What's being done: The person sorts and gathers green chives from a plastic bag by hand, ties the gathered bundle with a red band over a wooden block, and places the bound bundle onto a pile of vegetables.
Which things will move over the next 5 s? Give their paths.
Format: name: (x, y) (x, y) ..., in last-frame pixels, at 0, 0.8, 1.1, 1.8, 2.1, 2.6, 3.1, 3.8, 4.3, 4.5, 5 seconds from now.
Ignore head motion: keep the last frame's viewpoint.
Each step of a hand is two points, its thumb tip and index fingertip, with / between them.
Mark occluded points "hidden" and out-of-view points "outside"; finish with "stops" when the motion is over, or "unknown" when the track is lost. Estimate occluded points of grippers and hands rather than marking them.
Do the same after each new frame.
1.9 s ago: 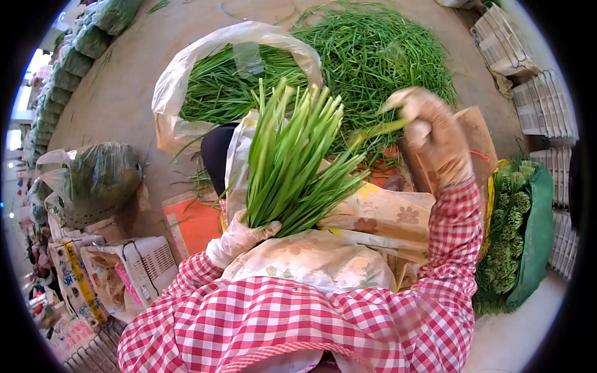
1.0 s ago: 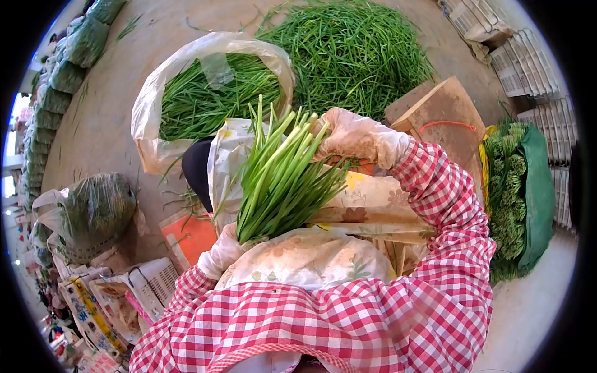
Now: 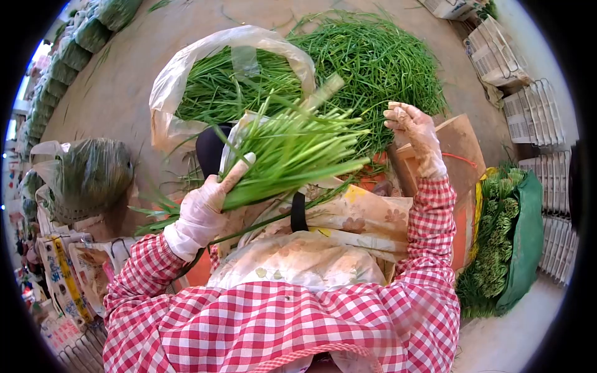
bunch of green chives: (275, 163) (253, 178) (248, 177) (249, 177) (253, 178) (252, 179) (258, 181) (272, 196) (223, 141) (237, 131) (345, 97)
left hand: (230, 213)/(240, 163) (217, 195)/(243, 168) (218, 197)/(241, 170) (215, 208)/(234, 178) (214, 203)/(235, 175) (223, 198)/(241, 178) (223, 200)/(241, 182) (238, 212)/(255, 195) (228, 195)/(232, 169) (238, 186)/(247, 165) (330, 195)/(346, 133)
right hand: (396, 107)/(390, 105) (302, 145)/(333, 102) (292, 140)/(303, 138) (280, 142)/(277, 126) (306, 108)/(304, 111) (334, 120)/(337, 119) (233, 125)/(239, 129) (245, 143)/(247, 148) (368, 77)/(363, 82) (316, 157)/(296, 151) (339, 78)/(324, 87)

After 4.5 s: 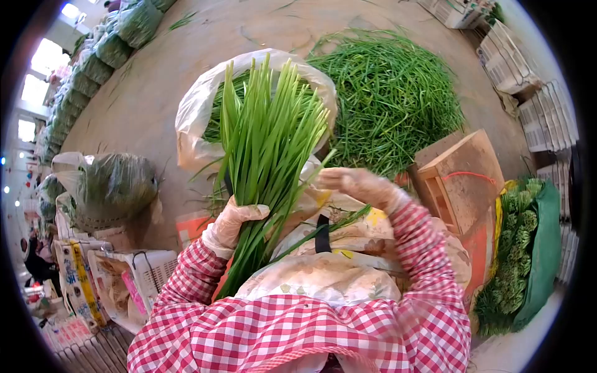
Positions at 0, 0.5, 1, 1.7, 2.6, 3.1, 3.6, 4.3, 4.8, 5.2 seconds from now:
bunch of green chives: (264, 159) (366, 127) (360, 179) (367, 196) (380, 223) (373, 136) (551, 151) (473, 190) (473, 171) (473, 171)
left hand: (266, 211)/(274, 191) (353, 221)/(368, 163) (313, 148)/(344, 121) (375, 162)/(388, 122) (365, 161)/(380, 137) (329, 53)/(338, 35) (508, 36)/(513, 48) (201, 127)/(214, 122) (213, 92)/(206, 88) (277, 119)/(272, 103)
right hand: (339, 183)/(321, 176) (360, 107)/(346, 115) (356, 205)/(392, 160) (321, 143)/(290, 116) (367, 97)/(357, 105) (322, 163)/(341, 61) (514, 146)/(519, 125) (474, 176)/(491, 160) (295, 104)/(290, 91) (297, 124)/(305, 123)

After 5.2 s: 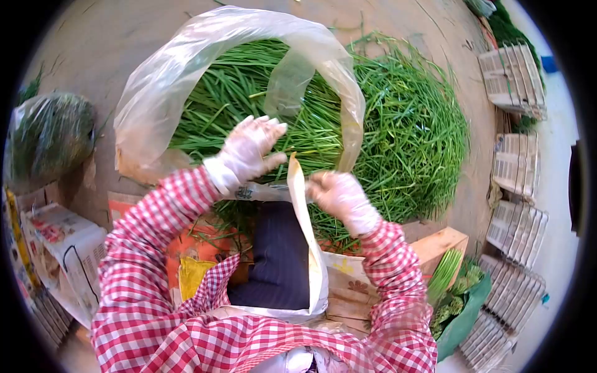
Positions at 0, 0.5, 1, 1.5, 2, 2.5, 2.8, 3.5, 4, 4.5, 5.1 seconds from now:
bunch of green chives: hidden hidden (292, 171) (295, 173) (285, 170) (267, 115) outside (431, 257) (474, 223) (431, 258) (386, 321)
clear plastic bag of chives: (244, 103) (251, 108) (255, 110) (254, 112) (257, 110) (259, 120) stops
left hand: (280, 156)/(284, 125) (277, 167)/(290, 145) (273, 179)/(278, 164) (278, 176)/(284, 160) (266, 179)/(274, 158) (265, 145)/(267, 110) (262, 28)/outside (435, 236)/(461, 213) (344, 300)/(342, 305) (404, 281)/(405, 270) (347, 351)/(355, 335)
right hand: (308, 183)/(316, 178) (320, 193)/(333, 192) (335, 188)/(330, 191) (336, 187)/(331, 188) (339, 186)/(332, 188) (355, 164)/(352, 150) (414, 174)/(414, 148) (423, 291)/(474, 257) (478, 208)/(480, 207) (436, 267)/(442, 263) (402, 359)/(380, 320)

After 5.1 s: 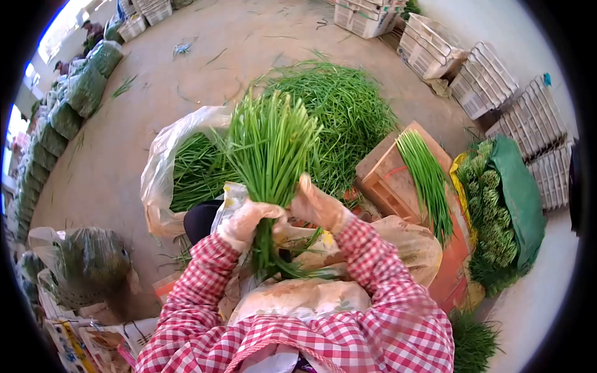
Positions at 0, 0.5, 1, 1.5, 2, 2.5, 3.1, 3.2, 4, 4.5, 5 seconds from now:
bunch of green chives: (271, 168) (259, 232) (228, 240) (250, 236) (267, 250) (267, 231) (273, 276) (263, 277) (236, 262) (232, 254) (234, 240)
left hand: (280, 212)/(286, 205) (249, 291)/(254, 272) (230, 288)/(234, 279) (247, 292)/(247, 263) (257, 306)/(254, 284) (247, 290)/(244, 271) (242, 294)/(258, 267) (236, 294)/(251, 266) (202, 287)/(205, 262) (201, 280)/(174, 253) (222, 285)/(194, 257)
right hand: (306, 176)/(272, 173) (308, 150)/(296, 156) (345, 134)/(335, 141) (339, 155)/(342, 154) (289, 185)/(296, 184) (303, 225)/(301, 218) (250, 195)/(229, 179) (242, 207)/(232, 199) (273, 148)/(276, 147) (235, 189)/(240, 190) (337, 112)/(335, 111)

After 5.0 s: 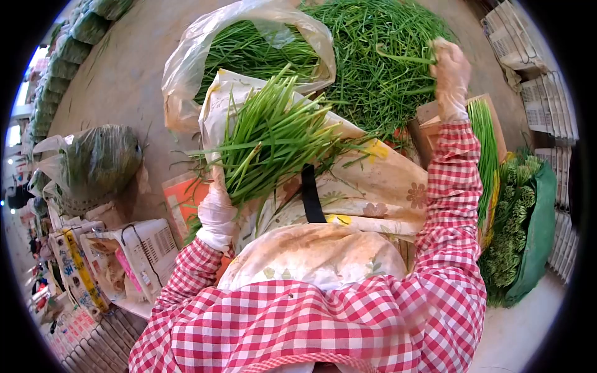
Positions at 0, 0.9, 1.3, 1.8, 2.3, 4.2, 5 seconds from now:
bunch of green chives: (266, 147) (266, 144) (266, 143) (268, 146) (267, 145) (269, 153) (275, 159)
left hand: (238, 198)/(213, 161) (229, 178)/(229, 155) (217, 170)/(243, 154) (243, 186)/(238, 161) (247, 186)/(231, 161) (251, 191)/(219, 163) (255, 198)/(220, 161)
right hand: (437, 41)/(432, 39) (325, 86)/(333, 85) (342, 92)/(368, 65) (313, 94)/(319, 96) (390, 61)/(396, 58) (334, 107)/(307, 116) (384, 36)/(392, 16)

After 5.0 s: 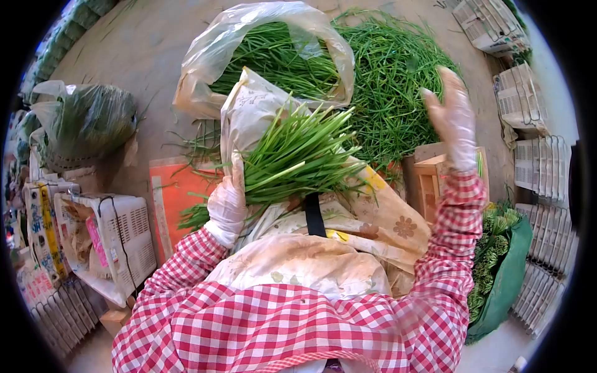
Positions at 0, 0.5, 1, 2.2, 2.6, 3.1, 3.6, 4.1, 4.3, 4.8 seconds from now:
bunch of green chives: (285, 166) (281, 168) (279, 176) (292, 149) (299, 155) (295, 152) (283, 154) (278, 161) (277, 161) (278, 169)
left hand: (253, 200)/(232, 155) (256, 198)/(234, 154) (252, 198)/(235, 154) (259, 186)/(227, 144) (267, 187)/(234, 142) (260, 184)/(228, 143) (268, 193)/(226, 147) (263, 195)/(226, 146) (262, 194)/(229, 147) (267, 194)/(230, 145)
right hand: (422, 84)/(433, 68) (329, 127)/(336, 128) (289, 118)/(293, 117) (365, 127)/(354, 131) (415, 144)/(397, 144) (474, 122)/(462, 116) (383, 146)/(387, 140) (306, 216)/(312, 212) (406, 127)/(407, 103) (315, 145)/(308, 137)

